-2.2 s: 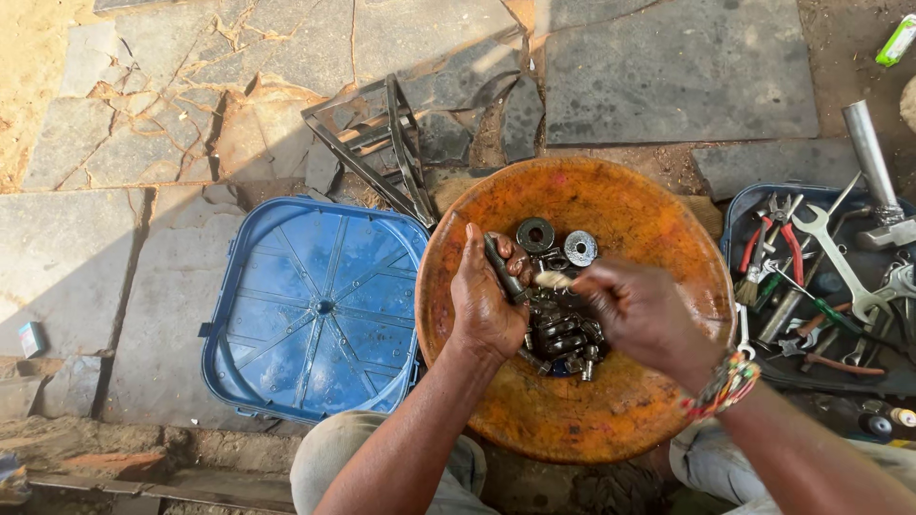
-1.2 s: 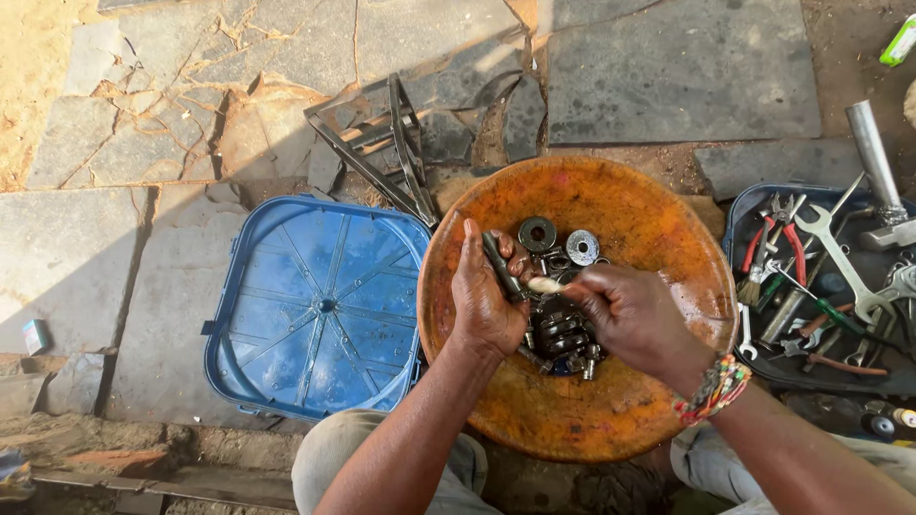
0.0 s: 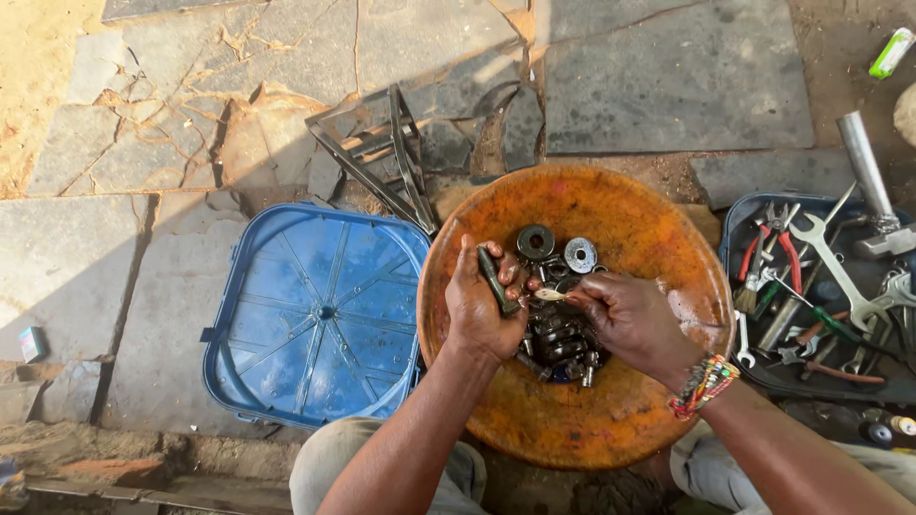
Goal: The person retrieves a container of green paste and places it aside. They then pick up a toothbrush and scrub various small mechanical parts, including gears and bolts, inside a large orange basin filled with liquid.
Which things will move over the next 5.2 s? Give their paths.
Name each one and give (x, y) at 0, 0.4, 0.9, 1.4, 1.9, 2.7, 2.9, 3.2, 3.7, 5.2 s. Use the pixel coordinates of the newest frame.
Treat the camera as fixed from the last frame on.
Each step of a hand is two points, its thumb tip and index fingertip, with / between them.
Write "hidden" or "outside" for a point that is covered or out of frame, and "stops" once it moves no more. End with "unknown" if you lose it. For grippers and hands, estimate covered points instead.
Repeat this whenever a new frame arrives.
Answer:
toothbrush: (560, 296) (580, 297) (569, 296) (562, 292) (617, 301) (583, 270) (594, 255) (586, 263) (608, 318) (581, 266)
long threaded metal bolt: (495, 280) (494, 270) (522, 269) (518, 268) (506, 253) (517, 257) (519, 261) (512, 263) (517, 257) (516, 271)
left hand: (464, 229)/(496, 249) (469, 230)/(492, 238) (524, 259)/(514, 240) (528, 260)/(507, 236) (520, 248)/(507, 237) (536, 259)/(533, 256) (533, 258)/(532, 258) (536, 257)/(527, 256) (538, 256)/(533, 259) (526, 253)/(519, 250)
right hand: (562, 297)/(571, 298) (594, 304)/(602, 298) (593, 309)/(596, 308) (576, 297)/(581, 298) (632, 303)/(647, 313) (605, 277)/(608, 285) (605, 271)/(601, 274) (594, 277)/(593, 273) (630, 309)/(642, 315) (592, 276)/(585, 271)

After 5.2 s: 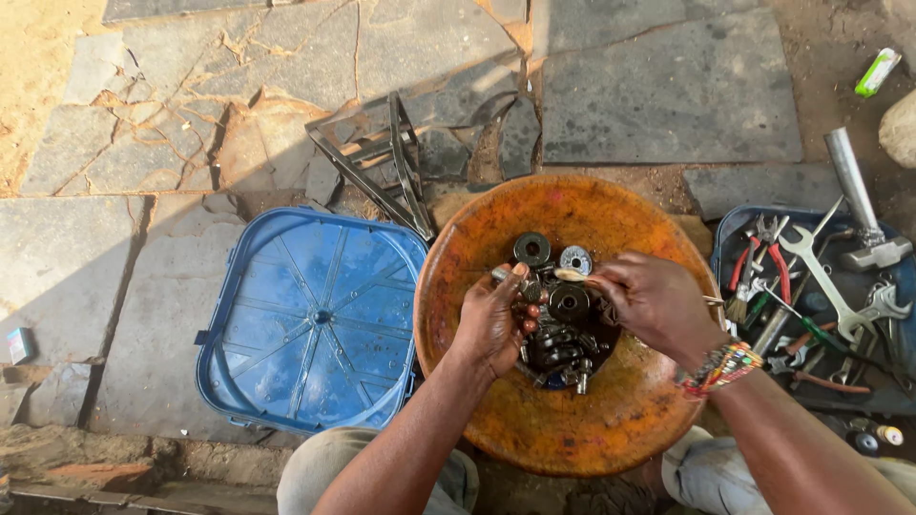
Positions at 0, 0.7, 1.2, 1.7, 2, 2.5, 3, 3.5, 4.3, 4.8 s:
toothbrush: (578, 278) (605, 325) (605, 314) (565, 309) (581, 297) (575, 296) (600, 309) (583, 301) (632, 310) (612, 263)
long threaded metal bolt: (514, 280) (502, 269) (500, 272) (531, 289) (531, 294) (533, 299) (538, 294) (562, 306) stops
left hand: (525, 263)/(517, 261) (522, 269)/(508, 259) (529, 278)/(519, 260) (519, 265)/(541, 280) (514, 260)/(546, 280) (522, 273)/(542, 282) (542, 289)/(539, 284) (583, 329)/(534, 245) (588, 330)/(537, 258) (592, 333)/(552, 265)
right hand: (589, 287)/(582, 282) (617, 325)/(620, 327) (631, 305)/(635, 314) (593, 305)/(586, 300) (599, 299)/(598, 293) (599, 295)/(601, 292) (616, 312)/(620, 319) (596, 305)/(603, 319) (601, 275)/(593, 293) (612, 292)/(604, 292)

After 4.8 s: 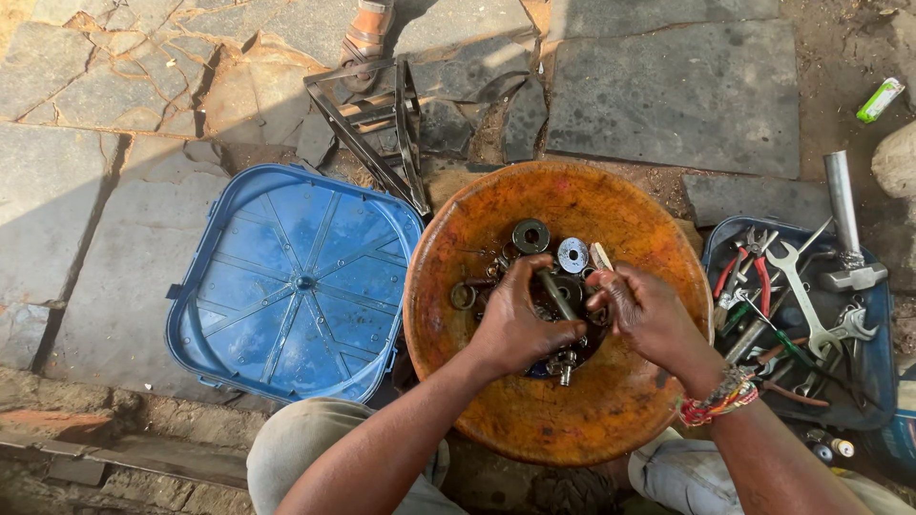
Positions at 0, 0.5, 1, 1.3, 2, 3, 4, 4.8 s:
toothbrush: (605, 263) (597, 317) (583, 295) (577, 285) (602, 271) (588, 276) (592, 271) (568, 276)
long threaded metal bolt: (557, 296) (538, 293) (571, 325) (569, 307) (551, 286) (535, 277) (541, 279) (539, 270)
left hand: (581, 332)/(546, 259) (561, 326)/(535, 249) (584, 362)/(561, 262) (586, 339)/(556, 251) (550, 275)/(551, 267) (550, 297)/(555, 273) (549, 300)/(554, 255) (539, 287)/(543, 253)
right hand: (603, 293)/(594, 292) (624, 327)/(612, 323) (602, 300)/(597, 294) (601, 299)/(594, 292) (616, 279)/(614, 276) (601, 289)/(593, 281) (602, 284)/(596, 277) (594, 285)/(586, 277)

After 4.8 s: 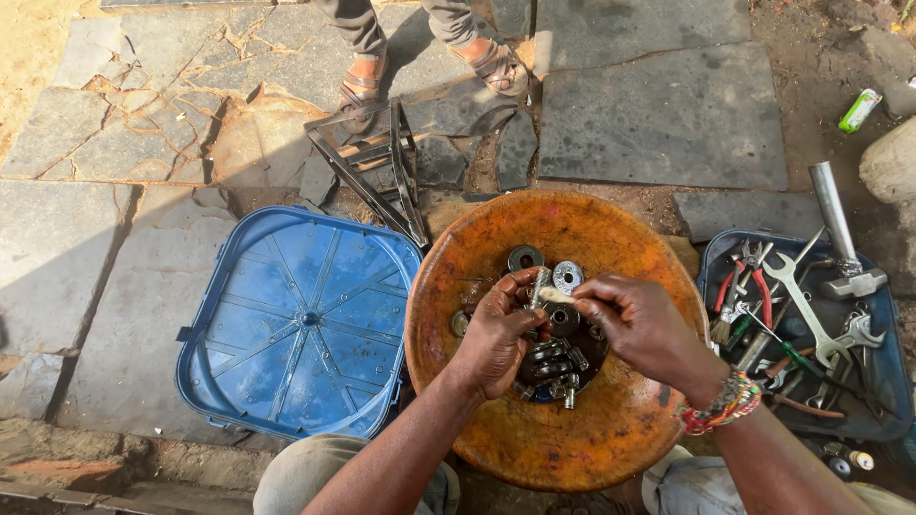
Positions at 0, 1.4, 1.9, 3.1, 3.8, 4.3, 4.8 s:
toothbrush: (565, 298) (572, 299) (581, 297) (576, 294) (595, 349) (586, 303) (567, 294)
long threaded metal bolt: (537, 293) (536, 298) (536, 310) stops
left hand: (538, 309)/(540, 276) (542, 313)/(540, 276) (534, 312)/(542, 278) (526, 309)/(543, 282) (539, 329)/(541, 285) (537, 318)/(544, 281) (528, 311)/(542, 280)
right hand: (591, 306)/(582, 298) (592, 305)/(583, 299) (597, 304)/(589, 297) (594, 303)/(585, 297) (626, 345)/(619, 348) (591, 311)/(585, 305) (588, 305)/(581, 297)

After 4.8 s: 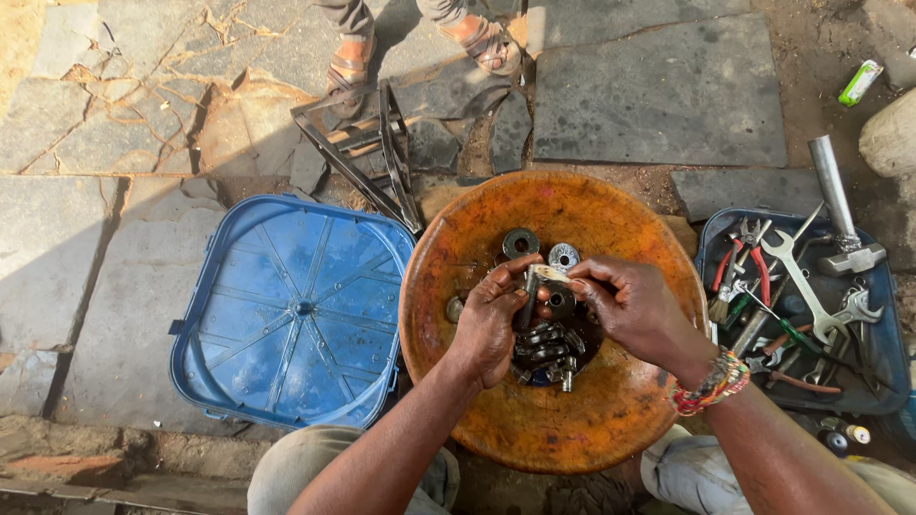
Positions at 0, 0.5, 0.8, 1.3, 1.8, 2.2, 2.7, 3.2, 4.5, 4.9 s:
toothbrush: (560, 278) (592, 336) (560, 280) (573, 279) (599, 332) (550, 299) (579, 277) (564, 276) (557, 278) (597, 340)
right hand: (581, 288)/(574, 281) (610, 326)/(602, 326) (583, 288)/(568, 281) (589, 289)/(578, 285) (624, 333)/(613, 330) (574, 303)/(565, 297) (594, 284)/(589, 277) (585, 292)/(589, 294) (582, 292)/(577, 290) (616, 334)/(621, 338)

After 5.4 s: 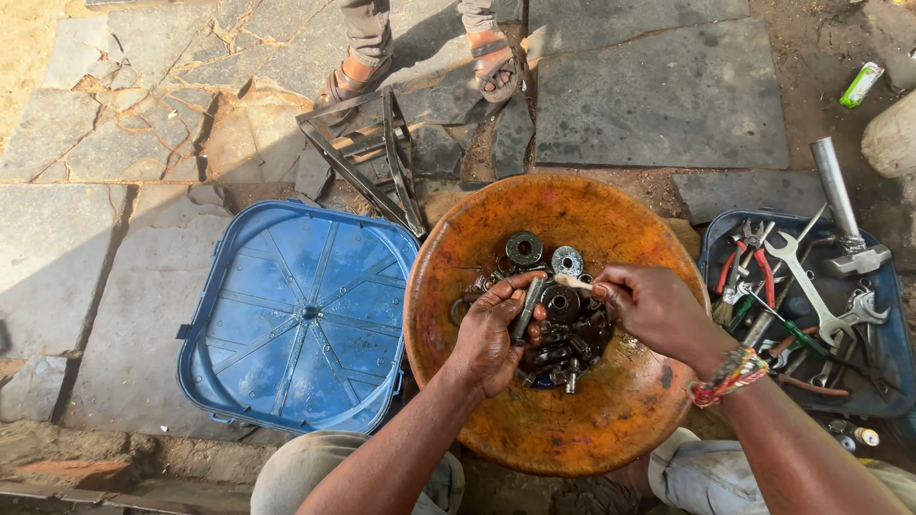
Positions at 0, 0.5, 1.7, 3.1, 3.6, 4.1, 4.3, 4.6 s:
toothbrush: (580, 285) (554, 297) (601, 346) stops
brownish metal ring part: hidden hidden (589, 302) (588, 291) (599, 281) (560, 284) (561, 293) (569, 275)
left hand: (518, 292)/(540, 275) (511, 279)/(534, 268) (505, 324)/(512, 302) (506, 303)/(495, 283) (543, 299)/(547, 284) (545, 311)/(545, 286) (551, 316)/(548, 286) (559, 296)/(556, 278)
right hand: (594, 291)/(590, 291) (580, 296)/(574, 292) (608, 303)/(600, 294) (585, 306)/(588, 283) (594, 293)/(588, 271) (557, 298)/(555, 274) (550, 294)/(552, 283) (572, 273)/(565, 272)

